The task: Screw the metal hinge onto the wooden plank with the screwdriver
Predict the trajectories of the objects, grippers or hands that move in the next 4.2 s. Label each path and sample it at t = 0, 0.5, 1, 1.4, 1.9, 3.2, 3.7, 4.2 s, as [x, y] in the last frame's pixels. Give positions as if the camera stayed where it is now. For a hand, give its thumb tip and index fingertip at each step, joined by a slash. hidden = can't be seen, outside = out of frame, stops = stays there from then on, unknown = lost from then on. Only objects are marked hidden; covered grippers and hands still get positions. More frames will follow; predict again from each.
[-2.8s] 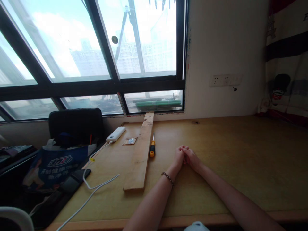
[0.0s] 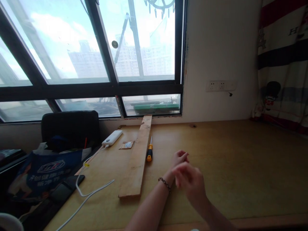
left hand: [189, 154]/[188, 155] [181, 149]/[182, 149] [186, 151]/[191, 156] [186, 150]/[189, 157] unknown
right hand: [176, 178]/[174, 182] [179, 150]/[176, 157] [179, 151]/[179, 157] [178, 151]/[178, 157] [178, 151]/[179, 158] stops

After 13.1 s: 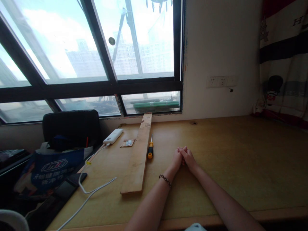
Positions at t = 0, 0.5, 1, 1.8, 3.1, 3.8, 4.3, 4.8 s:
yellow and black screwdriver: [151, 149] [151, 149] [151, 149] [151, 149] [162, 144] [190, 143] [206, 144] [208, 146]
left hand: [186, 146]/[186, 154] [186, 147]/[186, 154] [186, 147]/[186, 155] [175, 147]/[174, 145] [164, 148]/[163, 143] [193, 156]/[190, 143] [198, 162]/[200, 164] [199, 162]/[199, 165]
right hand: [178, 148]/[180, 155] [179, 148]/[180, 156] [178, 148]/[180, 156] [179, 148]/[181, 155] [179, 147]/[180, 154] [189, 140]/[188, 142] [204, 145]/[207, 146] [208, 147]/[210, 148]

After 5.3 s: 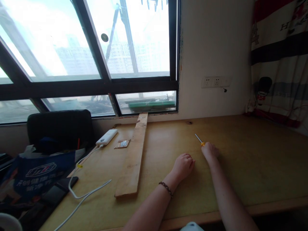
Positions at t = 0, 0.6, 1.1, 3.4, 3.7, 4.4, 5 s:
wooden plank: [135, 153] [135, 153] [135, 153] [133, 154] [137, 155] [168, 149] [176, 148]
left hand: [195, 161]/[194, 165] [195, 162]/[193, 165] [193, 162]/[193, 164] [131, 149]/[132, 150] unknown
right hand: [204, 146]/[206, 147] [202, 144]/[206, 146] [185, 140]/[185, 142] [141, 163]/[142, 157] [143, 162]/[142, 158] [176, 161]/[173, 154] [183, 158]/[179, 153]

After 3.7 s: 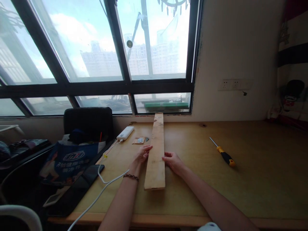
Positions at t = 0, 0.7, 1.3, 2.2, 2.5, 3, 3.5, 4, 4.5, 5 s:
wooden plank: [156, 151] [185, 148] [192, 148] [186, 149] stops
small metal screw: hidden hidden hidden hidden hidden hidden [150, 140] [153, 142] [183, 144] [201, 152]
right hand: [162, 158]/[160, 154] [194, 160]/[190, 154] [200, 159]/[195, 154] [193, 156]/[189, 152] [193, 154]/[191, 152] [196, 151]/[195, 151] [196, 152]/[195, 152] [196, 151]/[195, 152] [195, 151]/[193, 149] [200, 146]/[199, 147]

